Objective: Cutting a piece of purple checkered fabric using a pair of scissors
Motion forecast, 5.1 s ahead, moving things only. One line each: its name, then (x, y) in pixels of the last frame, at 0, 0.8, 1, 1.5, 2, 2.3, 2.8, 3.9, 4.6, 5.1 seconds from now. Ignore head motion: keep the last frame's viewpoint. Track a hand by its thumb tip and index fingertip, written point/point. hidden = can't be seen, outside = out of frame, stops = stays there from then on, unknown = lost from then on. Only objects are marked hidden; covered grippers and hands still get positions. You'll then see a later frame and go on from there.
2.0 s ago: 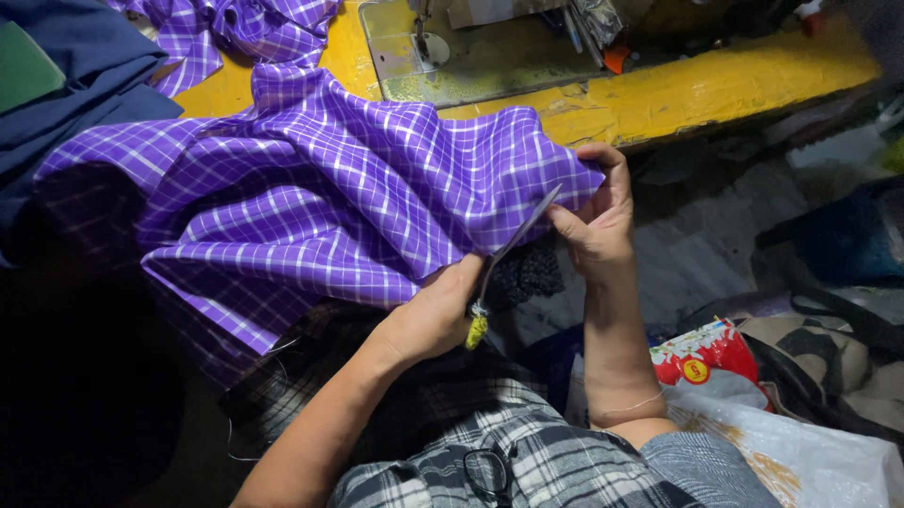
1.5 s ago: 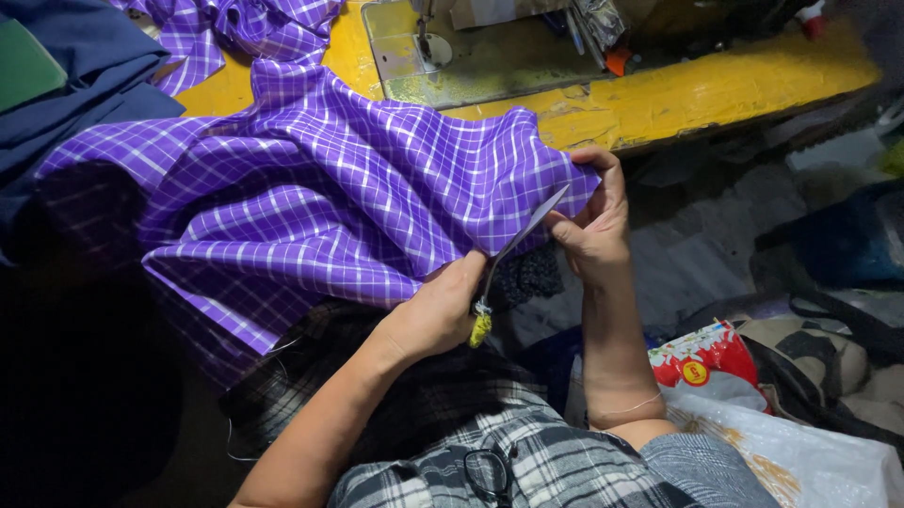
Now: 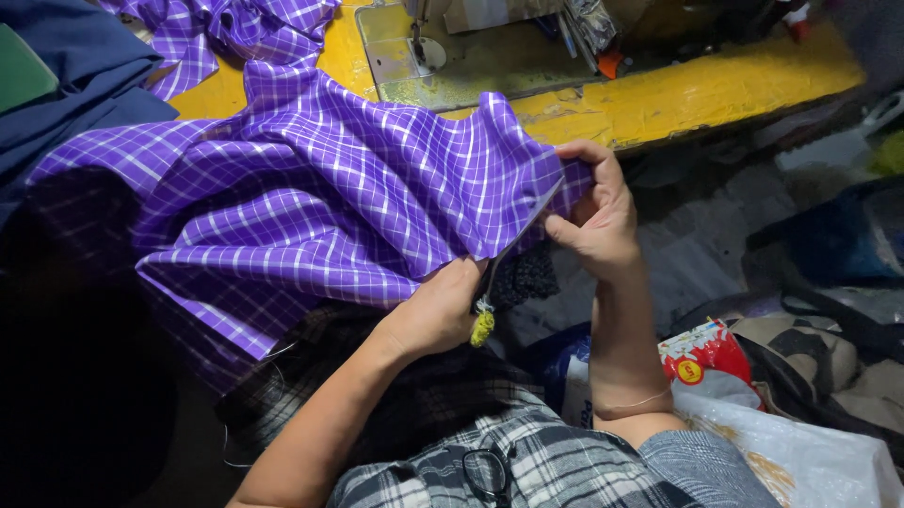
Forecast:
scissors with yellow-wrapped handle: (499, 257) (503, 256) (502, 255) (505, 248) (504, 248) (510, 242) (515, 233) (522, 230) (529, 221) (530, 222)
left hand: (491, 319)/(501, 255) (481, 317)/(504, 257) (480, 318)/(502, 258) (479, 317)/(499, 257) (475, 317)/(496, 260) (475, 309)/(495, 258) (483, 299)/(503, 242) (489, 295)/(510, 229) (492, 288)/(511, 218) (497, 288)/(515, 222)
right hand: (536, 212)/(566, 151) (549, 205)/(579, 142) (547, 206)/(576, 142) (539, 214)/(566, 151) (568, 183)/(605, 132) (555, 194)/(599, 141) (548, 201)/(600, 141) (558, 189)/(617, 135) (565, 198)/(625, 134) (582, 191)/(658, 122)

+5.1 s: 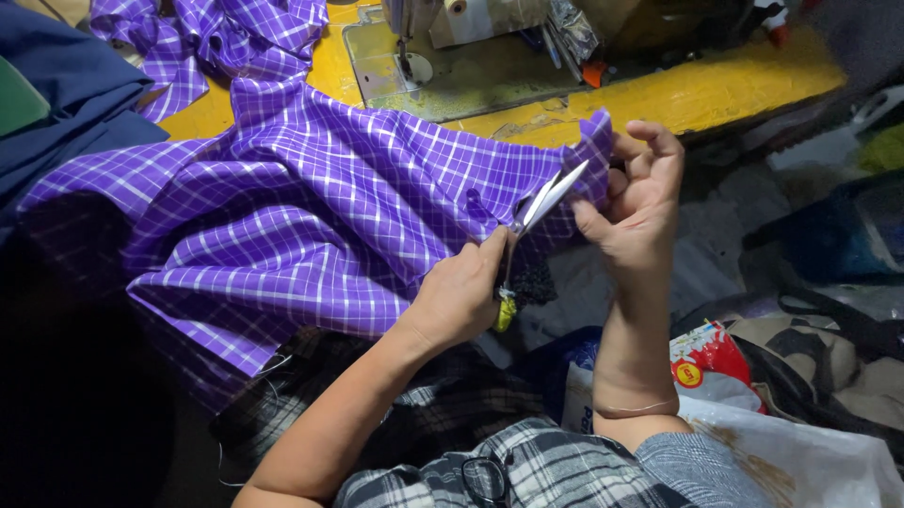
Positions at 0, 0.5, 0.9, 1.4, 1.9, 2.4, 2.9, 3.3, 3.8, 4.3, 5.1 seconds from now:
scissors with yellow-wrapped handle: (518, 230) (521, 228) (522, 236) (532, 230) (532, 230) (531, 230) (499, 190) (417, 251) (202, 118) outside outside
narrow purple checkered fabric strip: hidden hidden hidden hidden hidden hidden (567, 198) (431, 101) outside (217, 126) (240, 58)
left hand: (487, 297)/(503, 231) (504, 299)/(516, 237) (505, 308)/(519, 248) (506, 299)/(526, 242) (505, 297)/(527, 243) (503, 286)/(525, 247) (521, 280)/(524, 203) (438, 339)/(444, 274) outside (17, 33)/outside (65, 309)/outside
right hand: (566, 199)/(636, 130) (551, 200)/(599, 150) (560, 202)/(619, 147) (558, 213)/(614, 159) (557, 214)/(612, 160) (562, 212)/(611, 162) (536, 218)/(569, 211) outside outside (241, 202)/(245, 144) (261, 130)/(231, 56)

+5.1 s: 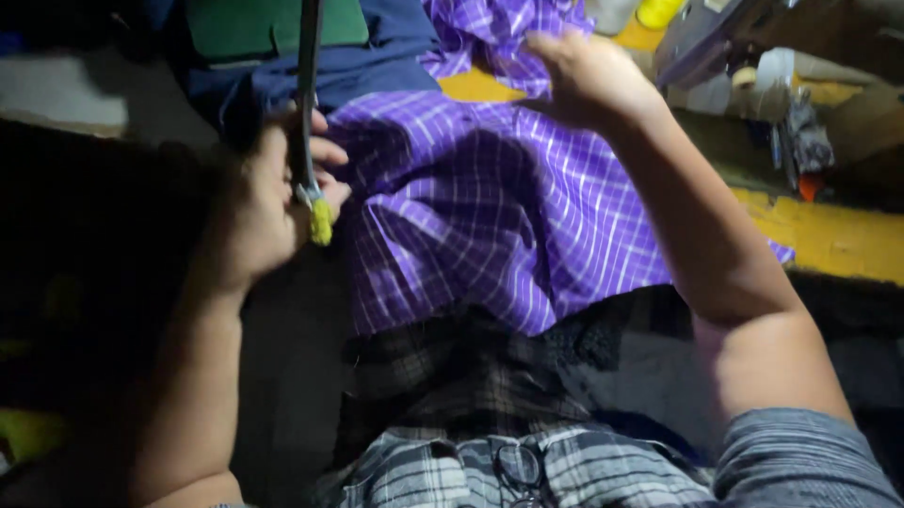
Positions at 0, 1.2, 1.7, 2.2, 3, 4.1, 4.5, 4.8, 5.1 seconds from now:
scissors with yellow-wrapped handle: (307, 106) (404, 271) (422, 392) (432, 369) (424, 370) (455, 356) (460, 353) (465, 351) (469, 350)
large purple checkered fabric: (501, 205) (516, 186) (506, 206) (496, 211) stops
left hand: (352, 193)/(328, 130) (438, 345)/(411, 272) (377, 448)/(415, 394) (387, 430)/(427, 366) (377, 425)/(415, 370) (413, 404)/(436, 366) (420, 402)/(439, 365) (428, 397)/(441, 362) (429, 395)/(442, 361)
right hand: (511, 113)/(519, 44) (504, 279)/(506, 265) (507, 323)/(514, 294) (508, 334)/(510, 304) (503, 337)/(514, 298) (500, 350)/(520, 301) (500, 354)/(522, 300) (500, 355)/(521, 303) (499, 359)/(518, 307)

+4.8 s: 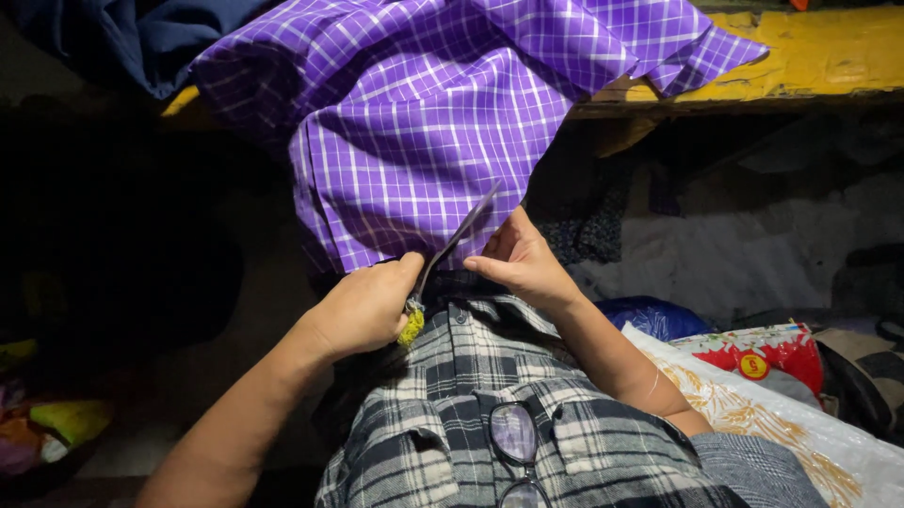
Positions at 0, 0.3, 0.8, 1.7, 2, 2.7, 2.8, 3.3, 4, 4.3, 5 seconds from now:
scissors with yellow-wrapped handle: (432, 264) (436, 261) (449, 249) (470, 234) (472, 233) (486, 221) (487, 219) (484, 243) (493, 237) (497, 233) (486, 261)
left hand: (403, 316)/(410, 280) (402, 314)/(410, 278) (419, 307)/(432, 266) (438, 296)/(456, 246) (439, 297)/(457, 247) (456, 286)/(474, 233) (456, 284)/(475, 230) (448, 306)/(475, 254) (455, 297)/(466, 261) (461, 294)/(466, 264) (448, 319)/(459, 283)
right hand: (468, 260)/(480, 200) (469, 264)/(478, 205) (467, 272)/(475, 221) (504, 205)/(532, 158) (500, 217)/(529, 162) (502, 229)/(534, 158) (504, 229)/(536, 158) (544, 182)/(568, 131) (531, 203)/(566, 150) (524, 208)/(562, 155) (650, 133)/(614, 116)

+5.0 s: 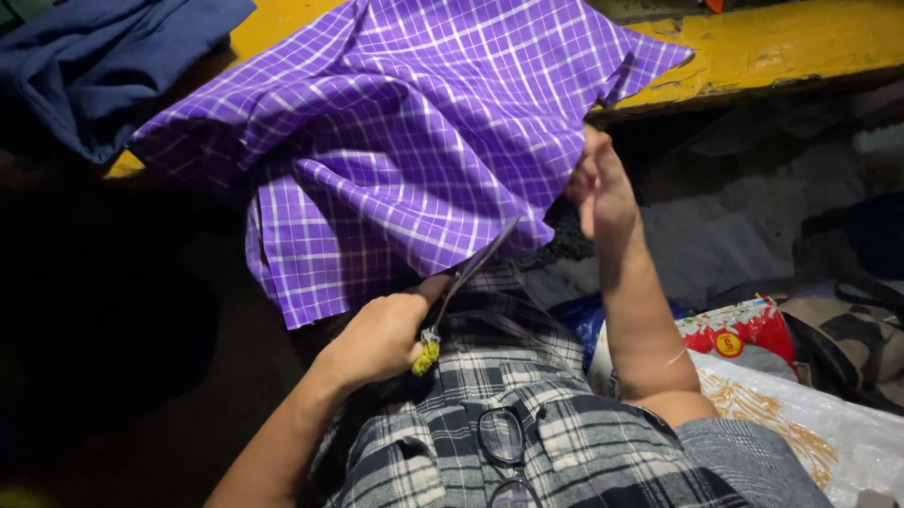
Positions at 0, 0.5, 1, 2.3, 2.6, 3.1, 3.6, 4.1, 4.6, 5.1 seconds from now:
scissors with yellow-wrapped handle: (458, 281) (467, 246) (468, 256) (493, 231) (495, 230) (487, 247) (493, 239) (494, 243) (498, 242) (504, 232)
large purple checkered fabric: (393, 130) (399, 131) (398, 137) (404, 135) (404, 132) (405, 133) (410, 131) stops
left hand: (427, 344)/(435, 306) (430, 304)/(458, 249) (437, 323)/(429, 302) (475, 310)/(465, 274) (470, 300)/(481, 230) (464, 316)/(481, 249) (467, 309)/(480, 244) (469, 309)/(479, 264) (472, 304)/(478, 264) (479, 301)/(486, 252)
right hand: (597, 141)/(563, 126) (608, 80)/(647, 61) (527, 194)/(546, 142) (519, 201)/(565, 135) (517, 206)/(570, 134) (547, 190)/(566, 130) (542, 189)/(582, 111) (537, 196)/(580, 115) (538, 201)/(577, 121) (532, 206)/(573, 126)

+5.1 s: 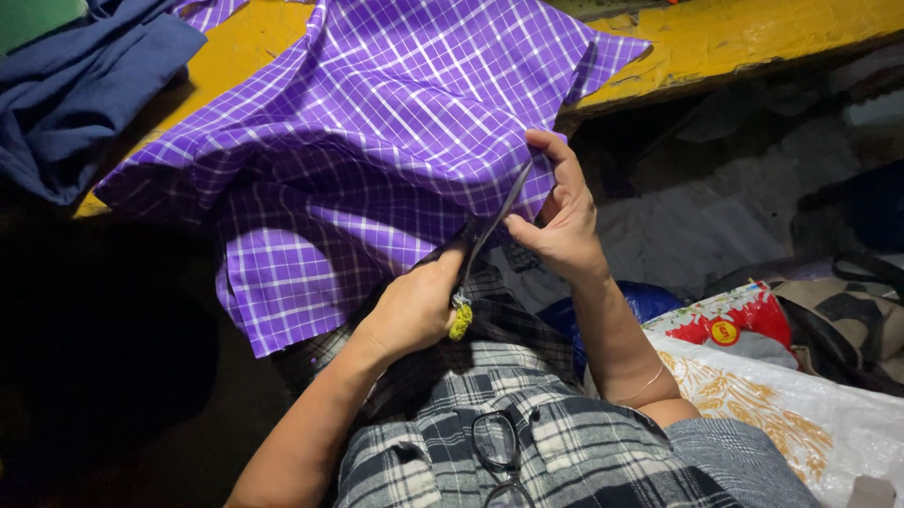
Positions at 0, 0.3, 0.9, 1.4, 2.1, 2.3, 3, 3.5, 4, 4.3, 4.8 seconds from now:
scissors with yellow-wrapped handle: (477, 243) (471, 260) (474, 253) (478, 251) (477, 249) (472, 259) (474, 265) (480, 262) (483, 260) (478, 266) (486, 263)
large purple checkered fabric: (371, 148) (370, 149) (371, 151) (374, 149) (374, 149) (375, 148) (381, 156) (381, 159) (383, 159) stops
left hand: (457, 313)/(461, 264) (450, 326)/(454, 282) (454, 321)/(455, 273) (460, 316)/(461, 279) (458, 310)/(457, 282) (453, 315)/(453, 286) (461, 311)/(459, 285) (467, 306)/(464, 286) (467, 301)/(468, 278) (468, 304)/(466, 273) (477, 295)/(471, 279)
right hand: (500, 216)/(532, 134) (513, 206)/(540, 132) (513, 200)/(552, 138) (513, 206)/(555, 142) (502, 218)/(549, 155) (507, 214)/(554, 144) (531, 190)/(571, 132) (526, 200)/(570, 139) (522, 203)/(567, 144) (529, 200)/(568, 137) (542, 183)/(577, 132)

